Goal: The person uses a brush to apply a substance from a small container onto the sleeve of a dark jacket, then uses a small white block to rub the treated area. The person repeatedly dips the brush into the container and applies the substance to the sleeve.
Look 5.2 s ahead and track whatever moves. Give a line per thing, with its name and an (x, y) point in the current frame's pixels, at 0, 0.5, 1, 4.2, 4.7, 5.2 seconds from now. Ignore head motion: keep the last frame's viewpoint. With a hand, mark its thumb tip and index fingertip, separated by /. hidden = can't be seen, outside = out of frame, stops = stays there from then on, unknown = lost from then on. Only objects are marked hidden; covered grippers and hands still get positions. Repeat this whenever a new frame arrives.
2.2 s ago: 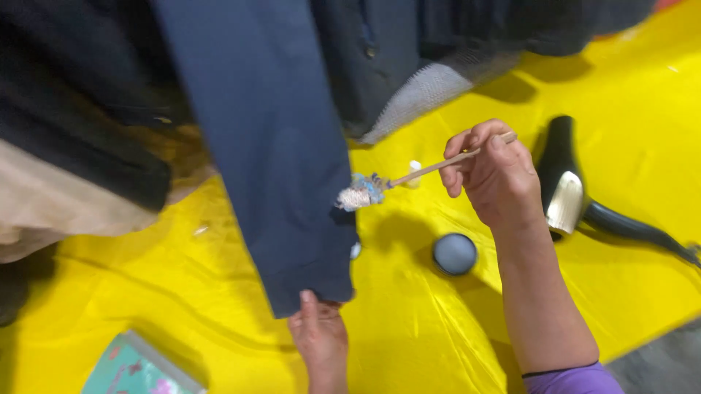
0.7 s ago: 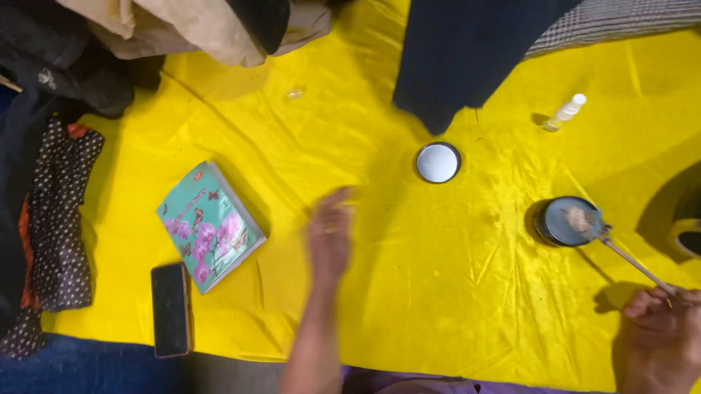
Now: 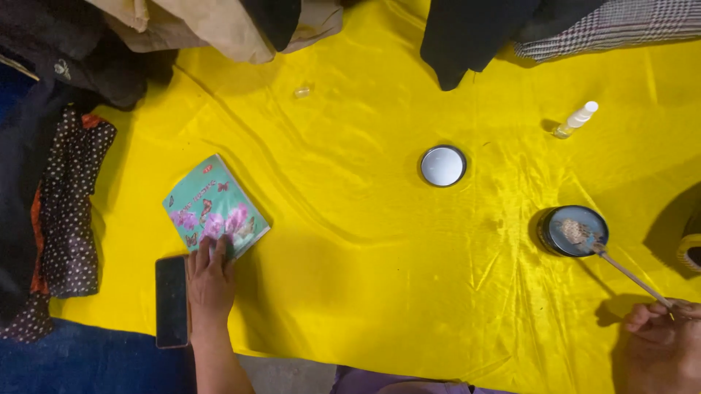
wooden-handled brush with blue and white head: (621, 269) (621, 274) (626, 283) (615, 267) (618, 268) (637, 266)
green floral notebook: (216, 210) (240, 214) (243, 214) hidden hidden hidden
left hand: (232, 260)/(222, 236) (242, 260)/(226, 245) (243, 234)/(204, 213) unknown
right hand: (688, 317)/(679, 311) (678, 317)/(672, 314) (691, 332)/(678, 321) (684, 311)/(665, 298) (686, 311)/(667, 298) outside/(688, 299)

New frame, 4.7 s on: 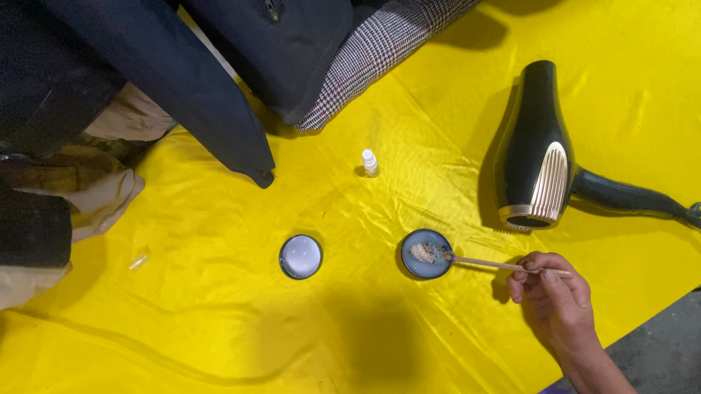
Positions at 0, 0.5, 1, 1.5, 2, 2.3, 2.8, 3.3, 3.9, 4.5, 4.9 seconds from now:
wooden-handled brush with blue and white head: (484, 263) (491, 257) (481, 257) (473, 258) (472, 264) (476, 258) (335, 251) (298, 341) (273, 262) (308, 237) (309, 229)
navy blue jacket sleeve: (181, 77) (181, 77) (143, 17) (156, 195) (153, 208) (159, 196) (145, 131) (76, 119) (136, 127) (144, 124) (150, 110)
right hand: (545, 272)/(528, 268) (553, 265)/(537, 265) (563, 261)/(539, 262) (552, 260)/(528, 271) (544, 274)/(523, 277) (557, 276)/(539, 276) (443, 235)/(416, 258) (360, 262)/(354, 295) (365, 237)/(347, 261) (420, 195)/(381, 222) (403, 178)/(377, 208)

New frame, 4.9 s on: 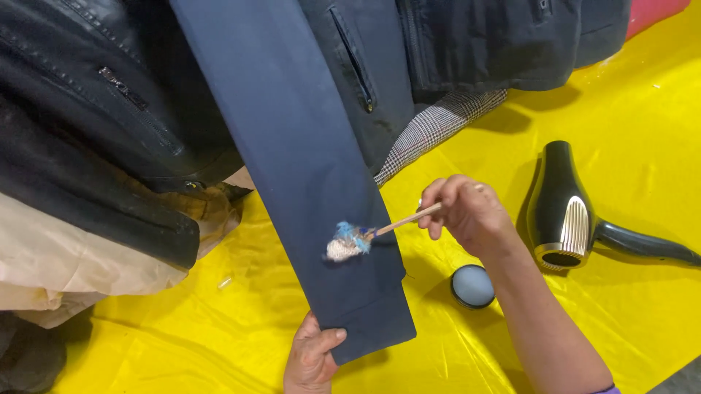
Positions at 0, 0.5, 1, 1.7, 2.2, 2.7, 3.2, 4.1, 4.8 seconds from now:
wooden-handled brush with blue and white head: (394, 225) (406, 253) (420, 259) (414, 251) (422, 239) (418, 238) (405, 188) (399, 212) (399, 263)
navy blue jacket sleeve: (296, 153) (291, 155) (341, 192) (264, 118) (285, 127) (259, 124) (252, 118) (280, 131) (314, 146)
left hand: (343, 332)/(340, 298) (341, 326)/(338, 298) (358, 321)/(355, 285) (349, 305)/(345, 277) (353, 313)/(356, 283) (327, 323)/(334, 296) (315, 325)/(327, 294) (347, 315)/(347, 286) (354, 314)/(358, 292)
right hand: (459, 191)/(441, 212) (450, 192)/(444, 218) (460, 202)/(454, 224) (455, 195)/(446, 224) (467, 182)/(455, 207) (456, 182)/(454, 202) (458, 168)/(453, 176) (461, 179)/(448, 195) (455, 216)/(441, 235)

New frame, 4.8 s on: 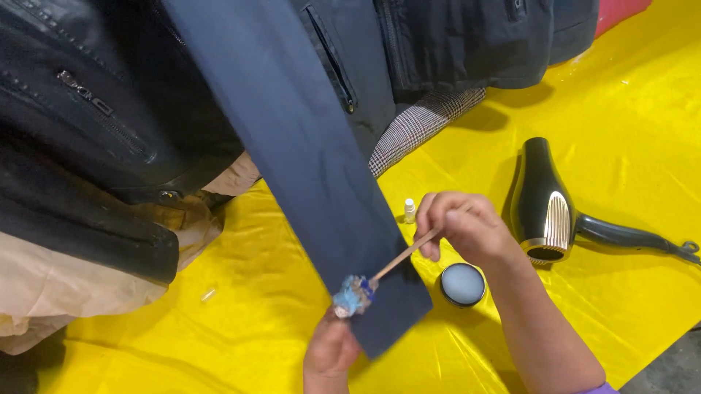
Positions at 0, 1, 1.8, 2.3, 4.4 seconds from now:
wooden-handled brush with blue and white head: (392, 265) (377, 210) (395, 247) (427, 229) (317, 292)
navy blue jacket sleeve: (298, 148) (286, 136) (334, 151) (335, 150) (266, 153)
left hand: (346, 318)/(349, 295) (378, 281)/(359, 268) (439, 306)/(434, 280) (429, 300)/(419, 274) outside/(354, 354)
right hand: (446, 215)/(433, 235) (453, 205)/(434, 214) (454, 269)/(438, 270) (506, 245)/(491, 254) (366, 242)/(356, 253)

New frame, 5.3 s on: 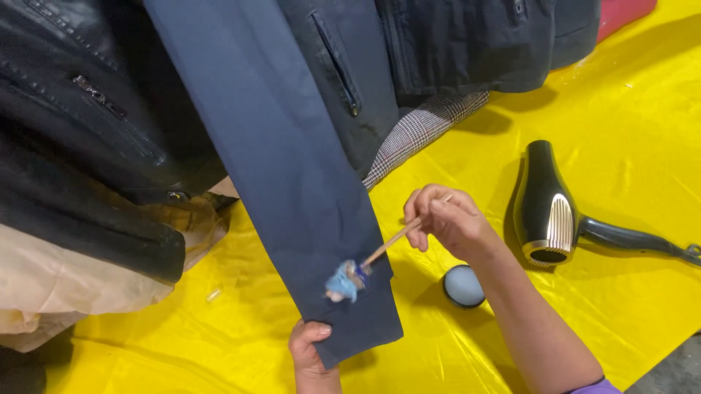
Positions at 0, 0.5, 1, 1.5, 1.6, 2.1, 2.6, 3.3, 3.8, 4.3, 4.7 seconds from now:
wooden-handled brush with blue and white head: (381, 250) (385, 178) (383, 204) (387, 239) (377, 216) (384, 266) (376, 243) (390, 243) (387, 226) (407, 238) (394, 217)
navy blue jacket sleeve: (279, 153) (269, 150) (254, 145) (274, 152) (281, 155) (292, 159) (299, 163) (277, 166) (276, 165) (260, 163) (262, 156)
left hand: (322, 327)/(333, 292) (320, 341)/(321, 286) (314, 334)/(320, 292) (322, 328)/(332, 289) (330, 326)/(341, 290) (346, 334)/(352, 286) (363, 338)/(362, 287) (286, 303)/(313, 276) (281, 305)/(305, 275) (282, 327)/(299, 296) (292, 321)/(309, 294)
right hand: (429, 204)/(415, 219) (459, 172)/(445, 174) (443, 172)/(433, 175) (435, 195)/(427, 210) (441, 189)/(428, 200) (428, 214)/(418, 230) (454, 209)/(435, 223) (440, 197)/(431, 214) (444, 183)/(431, 196) (444, 181)/(439, 190) (439, 176)/(434, 184)

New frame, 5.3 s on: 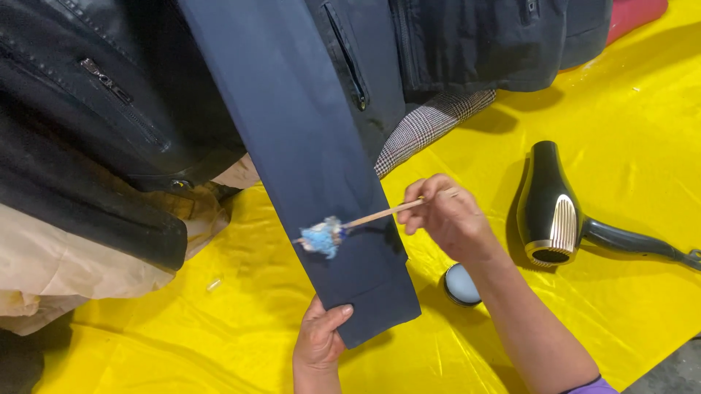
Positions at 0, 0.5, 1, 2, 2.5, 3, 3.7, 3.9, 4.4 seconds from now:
wooden-handled brush with blue and white head: (369, 219) (383, 249) (379, 236) (390, 244) (384, 228) (395, 275) (410, 276) (392, 256) (365, 207)
navy blue jacket sleeve: (303, 148) (309, 153) (313, 162) (283, 149) (288, 148) (294, 157) (287, 167) (288, 173) (271, 163)
left hand: (349, 308)/(344, 274) (354, 318)/(347, 278) (312, 279)/(334, 258) (351, 296)/(331, 279) (365, 305)/(343, 279) (369, 317)/(347, 283) (329, 303)/(329, 275) (328, 303)/(330, 275) (328, 309)/(335, 313)
right hand: (433, 198)/(421, 201) (442, 206)/(428, 218) (451, 212)/(436, 217) (445, 213)/(431, 238) (446, 218)/(429, 221) (434, 232)/(418, 251) (427, 224)/(420, 244) (430, 212)/(416, 226) (442, 187)/(427, 189)

